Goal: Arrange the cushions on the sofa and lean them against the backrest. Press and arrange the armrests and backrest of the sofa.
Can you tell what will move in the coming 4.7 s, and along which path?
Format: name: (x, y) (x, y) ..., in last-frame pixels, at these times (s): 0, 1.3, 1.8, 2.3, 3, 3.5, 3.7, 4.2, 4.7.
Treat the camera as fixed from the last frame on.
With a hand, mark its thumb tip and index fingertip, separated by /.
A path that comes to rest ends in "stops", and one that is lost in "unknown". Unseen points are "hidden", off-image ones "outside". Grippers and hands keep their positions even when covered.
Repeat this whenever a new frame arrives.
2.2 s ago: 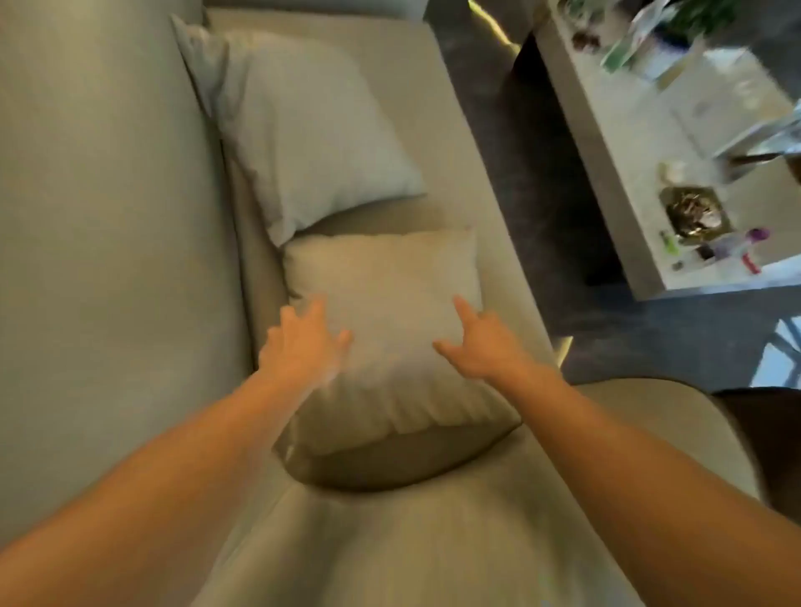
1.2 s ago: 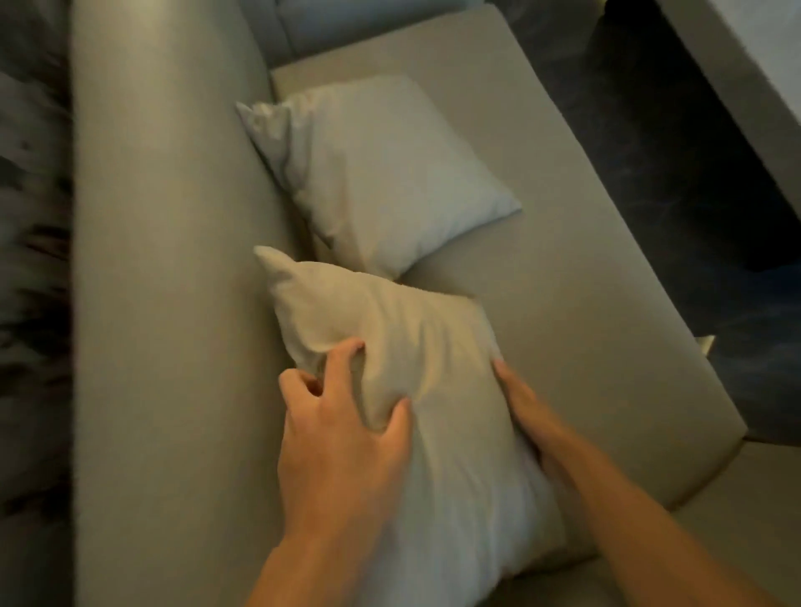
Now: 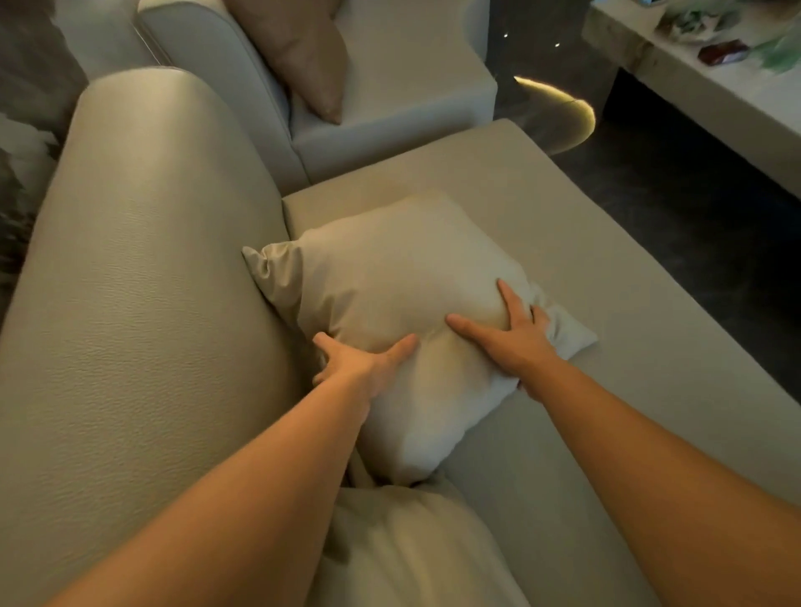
light grey square cushion: (419, 319) (259, 281) stops
curved beige sofa section: (526, 463) (526, 463) (526, 463) (603, 539) (613, 589) (573, 514) (561, 498) (565, 501) (566, 511)
left hand: (418, 334)/(318, 336) (166, 520)/(154, 452) unknown
right hand: (448, 316)/(498, 280) (477, 493)/(478, 475) unknown

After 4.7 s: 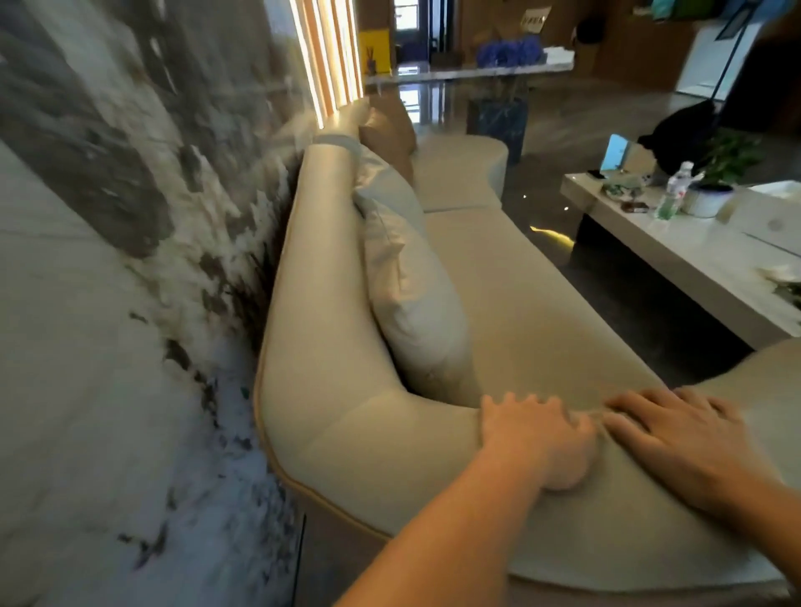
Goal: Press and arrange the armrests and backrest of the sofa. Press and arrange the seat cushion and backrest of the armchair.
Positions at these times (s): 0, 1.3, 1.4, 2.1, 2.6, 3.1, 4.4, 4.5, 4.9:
curved beige sofa section: (501, 357) (468, 366) (470, 355) (457, 343) (476, 376) stops
left hand: (585, 414)/(545, 412) (381, 481)/(332, 446) (384, 485)/(335, 446) (359, 407)/(319, 384) (386, 586)/(386, 606) unknown
right hand: (609, 411)/(600, 407) (569, 558)/(549, 454) (570, 558)/(550, 451) (500, 451)/(501, 391) (541, 554)/(526, 470) unknown

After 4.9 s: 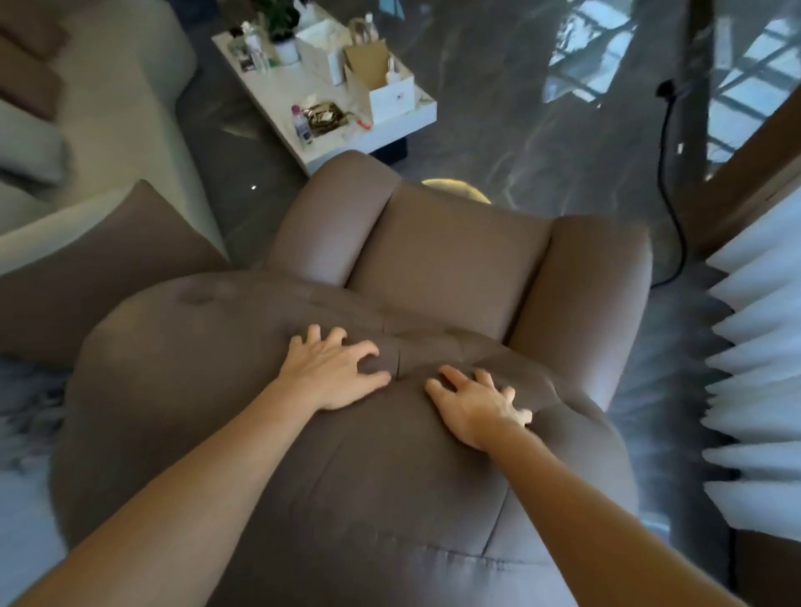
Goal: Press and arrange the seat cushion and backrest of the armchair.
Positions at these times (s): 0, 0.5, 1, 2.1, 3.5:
brown padded armchair: (388, 363) (431, 372) (452, 385) (534, 420) (626, 448)
left hand: (393, 376)/(377, 354) (463, 387)/(428, 370) (420, 395)/(394, 399) (528, 424)/(489, 399) (619, 575)/(515, 480)
right hand: (430, 378)/(439, 366) (511, 381)/(515, 366) (487, 417)/(498, 408) (635, 402)/(610, 373) (635, 554)/(648, 450)

